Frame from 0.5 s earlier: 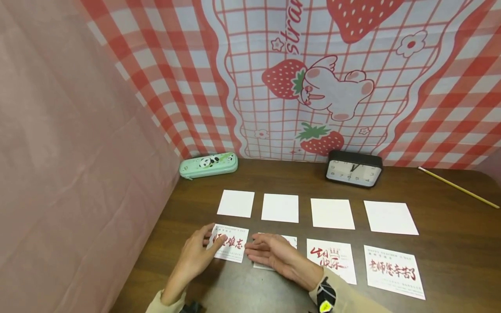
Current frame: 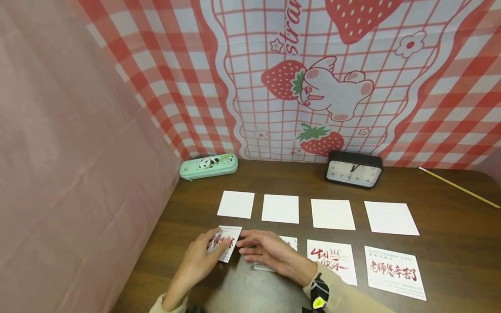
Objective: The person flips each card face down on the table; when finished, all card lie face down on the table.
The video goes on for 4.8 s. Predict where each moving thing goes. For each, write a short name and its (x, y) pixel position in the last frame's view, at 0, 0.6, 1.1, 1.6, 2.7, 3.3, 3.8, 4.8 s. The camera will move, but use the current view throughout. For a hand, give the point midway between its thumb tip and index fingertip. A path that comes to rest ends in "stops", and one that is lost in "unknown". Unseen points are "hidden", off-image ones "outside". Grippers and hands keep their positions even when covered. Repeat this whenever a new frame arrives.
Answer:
left hand: (225, 234) (230, 231) (225, 227) (212, 223) (213, 234) (213, 235) (217, 233) (259, 243)
right hand: (242, 236) (230, 240) (232, 236) (242, 235) (246, 237) (246, 237) (259, 232) (301, 239)

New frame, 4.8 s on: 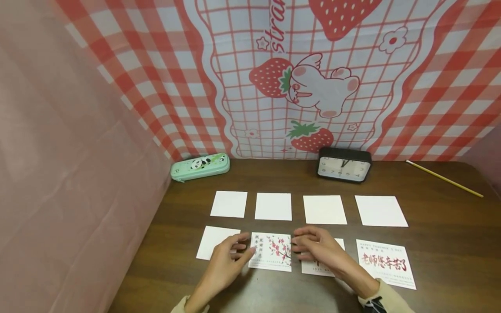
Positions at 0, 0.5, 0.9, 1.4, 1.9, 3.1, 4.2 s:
left hand: (253, 241) (256, 244) (257, 244) (259, 245) (259, 245) (264, 244) (265, 239)
right hand: (294, 236) (296, 244) (294, 248) (292, 247) (295, 248) (289, 240) (267, 246)

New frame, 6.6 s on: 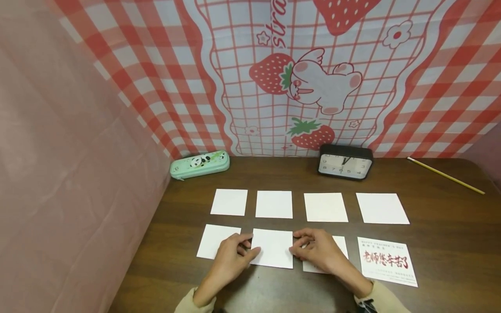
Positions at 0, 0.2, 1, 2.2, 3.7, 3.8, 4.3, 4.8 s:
birthday card with red calligraphy and cake: (326, 254) (326, 254) (326, 254) (326, 254) (327, 253) (327, 253) (326, 252) (326, 244)
left hand: (257, 242) (257, 241) (270, 238) (309, 248) (317, 249) (318, 249) (323, 246) (324, 238)
right hand: (291, 242) (290, 242) (310, 239) (350, 245) (354, 240) (353, 239) (335, 244) (324, 243)

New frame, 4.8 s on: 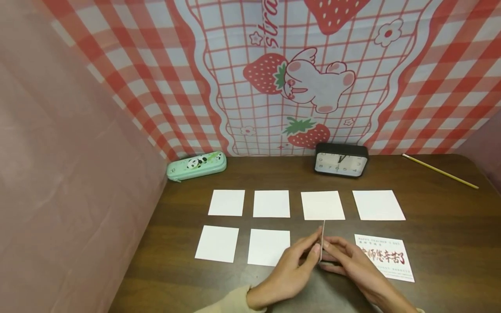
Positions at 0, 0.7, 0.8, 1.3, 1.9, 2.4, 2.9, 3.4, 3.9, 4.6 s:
left hand: (320, 236) (314, 233) (311, 234) (304, 241) (304, 240) (308, 244) (308, 245) (333, 241) (361, 248) (376, 252)
right hand: (321, 241) (332, 237) (335, 237) (341, 238) (341, 241) (342, 239) (344, 238) (370, 234) (401, 241) (403, 246)

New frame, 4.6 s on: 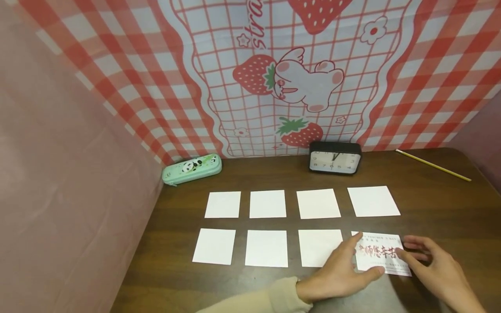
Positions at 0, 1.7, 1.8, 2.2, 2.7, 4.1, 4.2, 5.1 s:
white card with red calligraphy (老师您辛苦了): (380, 253) (371, 246) (370, 245) (369, 242) (369, 242) (388, 244) stops
left hand: (371, 248) (370, 240) (370, 239) (367, 233) (367, 231) (360, 231) (361, 232) (366, 247)

